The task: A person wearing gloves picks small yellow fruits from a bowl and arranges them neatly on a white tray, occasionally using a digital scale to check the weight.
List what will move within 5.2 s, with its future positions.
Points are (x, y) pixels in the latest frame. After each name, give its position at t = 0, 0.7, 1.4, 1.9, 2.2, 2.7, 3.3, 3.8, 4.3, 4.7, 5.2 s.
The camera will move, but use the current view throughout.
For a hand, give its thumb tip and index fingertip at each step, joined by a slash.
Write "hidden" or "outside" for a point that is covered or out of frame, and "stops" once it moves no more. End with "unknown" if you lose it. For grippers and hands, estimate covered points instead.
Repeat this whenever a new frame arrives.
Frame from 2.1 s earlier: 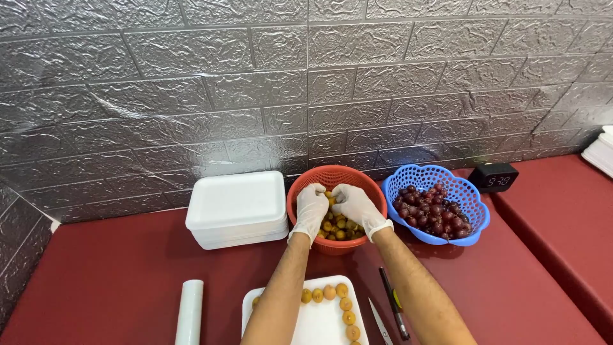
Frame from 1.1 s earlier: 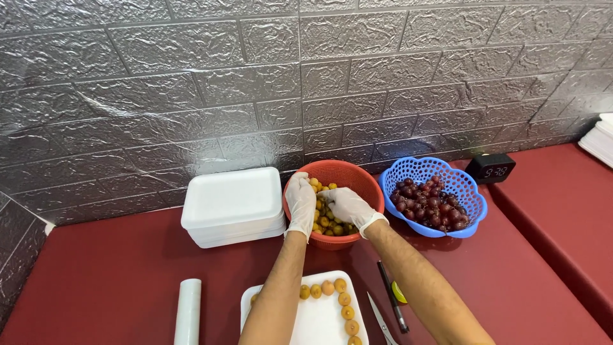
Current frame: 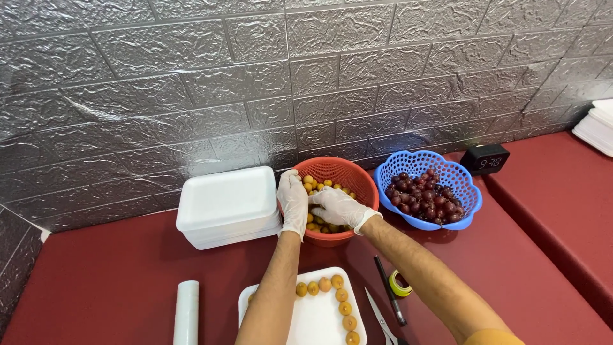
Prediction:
small yellow fruit: hidden hidden (320, 186) (323, 185) (324, 199) (329, 258) (341, 332) (341, 342) stops
left hand: (290, 175)/(296, 171) (293, 176)/(299, 172) (315, 186)/(316, 183) (321, 190)/(318, 180) (325, 207)/(323, 195) (329, 272)/(327, 254) outside/(341, 338) outside outside outside outside/(331, 342)
right hand: (309, 213)/(303, 206) (307, 219)/(304, 208) (318, 195)/(315, 180) (325, 196)/(320, 180) (327, 211)/(321, 194) (330, 283)/(326, 265) outside/(333, 341) outside outside outside outside/(338, 342)

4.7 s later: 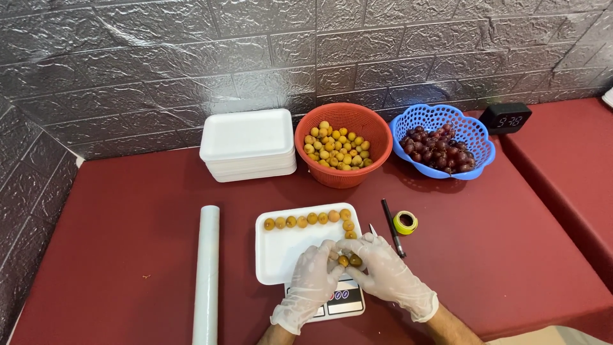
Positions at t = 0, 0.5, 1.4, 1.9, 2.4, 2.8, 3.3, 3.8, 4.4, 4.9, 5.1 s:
small yellow fruit: hidden hidden hidden hidden (324, 130) (327, 129) (331, 147) (331, 191) (330, 249) (333, 263) (333, 264)
left hand: (339, 268)/(337, 255) (340, 261)/(335, 250) (315, 122)/(320, 125) (314, 122)/(320, 122) (312, 125)/(318, 122) (325, 130)/(326, 122) (331, 152)/(332, 140) (330, 199)/(331, 186) (324, 261)/(330, 251) (325, 272)/(329, 262) (326, 272)/(330, 264)
right hand: (346, 269)/(336, 250) (353, 265)/(342, 244) (326, 143)/(327, 138) (321, 138)/(324, 132) (325, 130)/(321, 121) (327, 132)/(328, 120) (332, 152)/(330, 139) (329, 205)/(327, 188) (334, 260)/(327, 243) (335, 274)/(328, 250) (335, 275)/(328, 250)

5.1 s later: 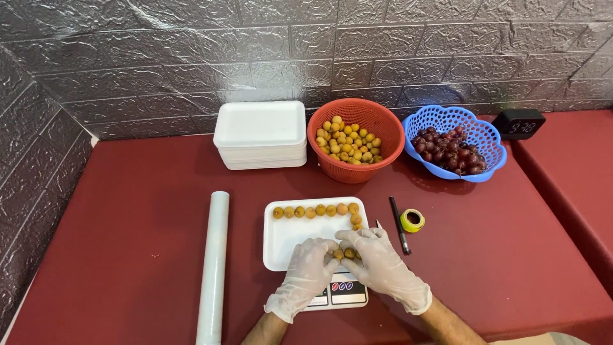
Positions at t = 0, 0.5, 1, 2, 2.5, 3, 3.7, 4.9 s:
small yellow fruit: hidden hidden hidden hidden hidden hidden (341, 121) (342, 165)
left hand: (334, 260)/(338, 252) (336, 260)/(337, 251) (335, 212)/(336, 206) (333, 117)/(338, 117) (332, 116)/(338, 115) (333, 116)/(338, 117) (334, 118)/(339, 118) (340, 173)/(342, 158)
right hand: (344, 262)/(338, 238) (346, 263)/(337, 238) (366, 206)/(359, 192) (340, 141)/(341, 140) (341, 137)/(341, 138) (339, 138)/(336, 134) (340, 125)/(337, 115) (344, 175)/(343, 154)

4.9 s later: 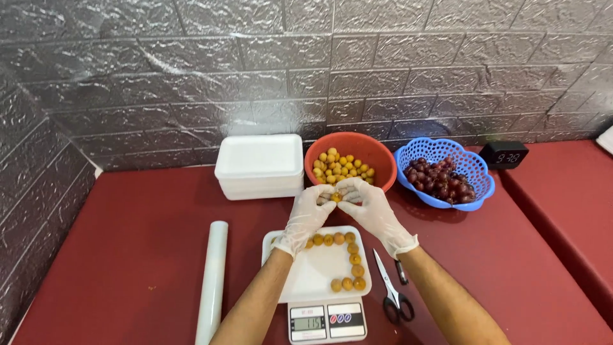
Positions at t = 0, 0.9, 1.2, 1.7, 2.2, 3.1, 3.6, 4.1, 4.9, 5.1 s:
small yellow fruit: (336, 196) (325, 278) (324, 285) stops
left hand: (335, 203)/(336, 189) (318, 285)/(324, 277) (320, 291)/(322, 282) (322, 291)/(321, 279) (323, 292)/(321, 280) (321, 292)/(319, 282) (312, 291)/(316, 279) (316, 292)/(318, 281) (316, 290)/(317, 280) (313, 280)/(314, 274)
right hand: (338, 206)/(337, 186) (324, 288)/(320, 264) (324, 296)/(318, 269) (326, 294)/(318, 268) (325, 296)/(318, 269) (325, 296)/(317, 269) (322, 297)/(314, 268) (323, 294)/(314, 266) (323, 294)/(314, 266) (325, 288)/(319, 260)

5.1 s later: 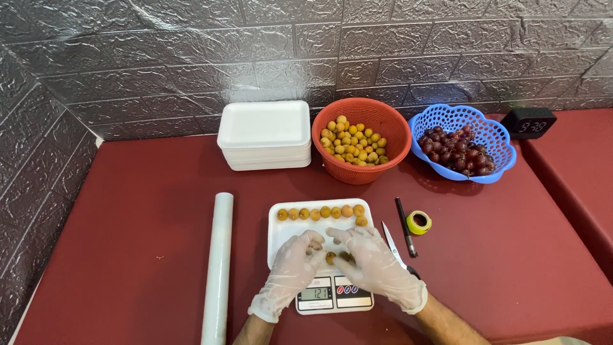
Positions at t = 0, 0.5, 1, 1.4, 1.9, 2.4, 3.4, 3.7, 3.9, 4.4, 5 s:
small yellow fruit: hidden hidden hidden hidden (350, 124) (347, 121) (350, 117) (352, 123) (349, 135) (334, 187) (320, 245)
left hand: (322, 252)/(322, 246) (334, 158)/(335, 161) (346, 118)/(353, 121) (346, 122)/(350, 120) (346, 124)/(349, 120) (347, 122)/(346, 116) (347, 122)/(347, 113) (352, 128)/(353, 120) (346, 140)/(348, 130) (334, 195)/(335, 182) (319, 254)/(321, 238)
right hand: (333, 260)/(328, 232) (373, 155)/(370, 146) (354, 137)/(351, 134) (348, 142)/(349, 139) (350, 130)/(350, 121) (351, 127)/(347, 116) (354, 123)/(352, 108) (355, 131)/(354, 114) (352, 144)/(351, 126) (337, 198)/(333, 178) (324, 256)/(316, 232)

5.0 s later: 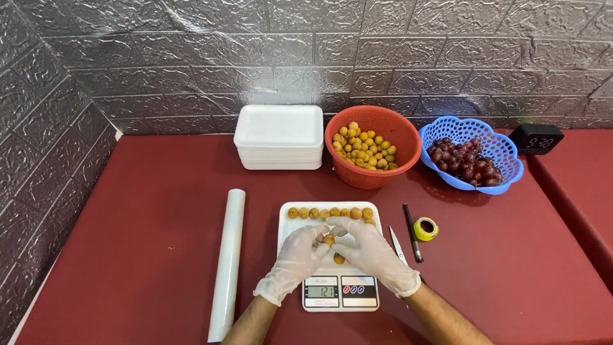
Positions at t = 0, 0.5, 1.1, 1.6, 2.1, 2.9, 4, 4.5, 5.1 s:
small yellow fruit: (329, 241) (326, 256) stops
left hand: (328, 249)/(330, 233) (322, 258)/(327, 254) (325, 260)/(331, 258) (326, 259)/(328, 254) (331, 216)/(336, 213) (361, 138)/(364, 139) (360, 143)/(364, 135) (360, 141)/(361, 137) (360, 132)/(363, 127)
right hand: (333, 249)/(326, 226) (337, 260)/(328, 239) (335, 260)/(328, 238) (340, 256)/(331, 234) (362, 199)/(358, 186) (366, 150)/(363, 144) (366, 142)/(366, 133) (366, 137)/(363, 130) (363, 139)/(363, 125)

